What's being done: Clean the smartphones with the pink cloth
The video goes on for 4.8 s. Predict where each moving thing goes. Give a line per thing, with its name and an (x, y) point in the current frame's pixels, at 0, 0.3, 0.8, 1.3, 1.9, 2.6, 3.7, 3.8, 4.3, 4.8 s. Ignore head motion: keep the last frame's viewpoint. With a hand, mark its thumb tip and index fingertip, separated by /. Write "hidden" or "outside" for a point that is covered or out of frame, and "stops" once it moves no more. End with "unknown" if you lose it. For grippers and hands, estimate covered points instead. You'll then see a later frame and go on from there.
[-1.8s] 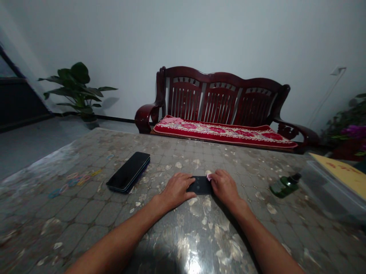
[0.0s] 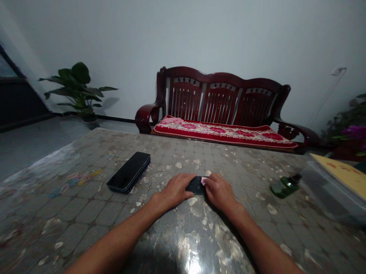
dark blue smartphone: (200, 186) (201, 183) (199, 183) (199, 185) (198, 185) (203, 186) (203, 184) (203, 184) (204, 181) (203, 178)
small pink cloth: (204, 181) (199, 188) (199, 187) (205, 178) (201, 179) (192, 177) (215, 184) (215, 184) (218, 176) (208, 174)
left hand: (191, 195)/(197, 176) (191, 194)/(196, 176) (188, 194)/(196, 175) (188, 194)/(195, 172) (188, 195)/(194, 171) (189, 195)/(193, 169) (191, 196)/(195, 183) (191, 197)/(195, 182) (193, 189)/(196, 181) (197, 183)/(195, 182)
right hand: (207, 184)/(204, 187) (203, 191)/(199, 192) (204, 189)/(199, 190) (207, 181)/(203, 181) (204, 181)/(201, 184) (194, 180)/(193, 184) (218, 187)/(214, 188) (218, 188)/(214, 189) (222, 178)/(218, 179) (210, 179)/(205, 176)

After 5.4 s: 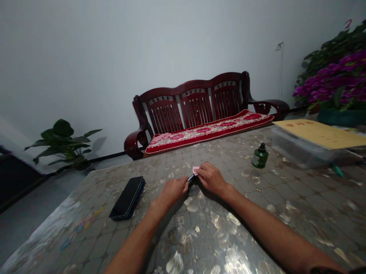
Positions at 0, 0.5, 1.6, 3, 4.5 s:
dark blue smartphone: (192, 178) (196, 176) (197, 180) (186, 185) (185, 186)
small pink cloth: (196, 170) (207, 160) (203, 160) (189, 176) (189, 175)
left hand: (186, 184)/(187, 183) (185, 186)/(188, 182) (191, 189)/(198, 179) (188, 191)/(190, 176) (189, 190)/(191, 177)
right hand: (198, 172)/(195, 172) (207, 160)/(206, 165) (202, 161)/(200, 165) (194, 180)/(185, 176) (193, 181)/(184, 176)

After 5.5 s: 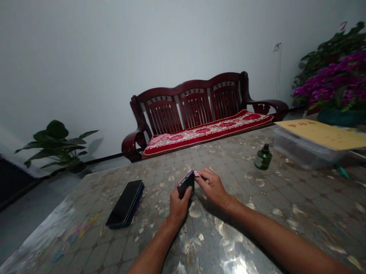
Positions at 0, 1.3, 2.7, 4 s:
dark blue smartphone: (186, 186) (171, 186) (172, 183) (177, 183)
small pink cloth: (197, 175) (190, 182) (185, 191) (184, 197)
left hand: (190, 186)/(189, 182) (164, 180)/(172, 172) (166, 177)/(179, 175) (170, 176)/(184, 175)
right hand: (195, 176)/(193, 181) (193, 186)/(186, 184) (188, 195)/(181, 194) (189, 200)/(182, 197)

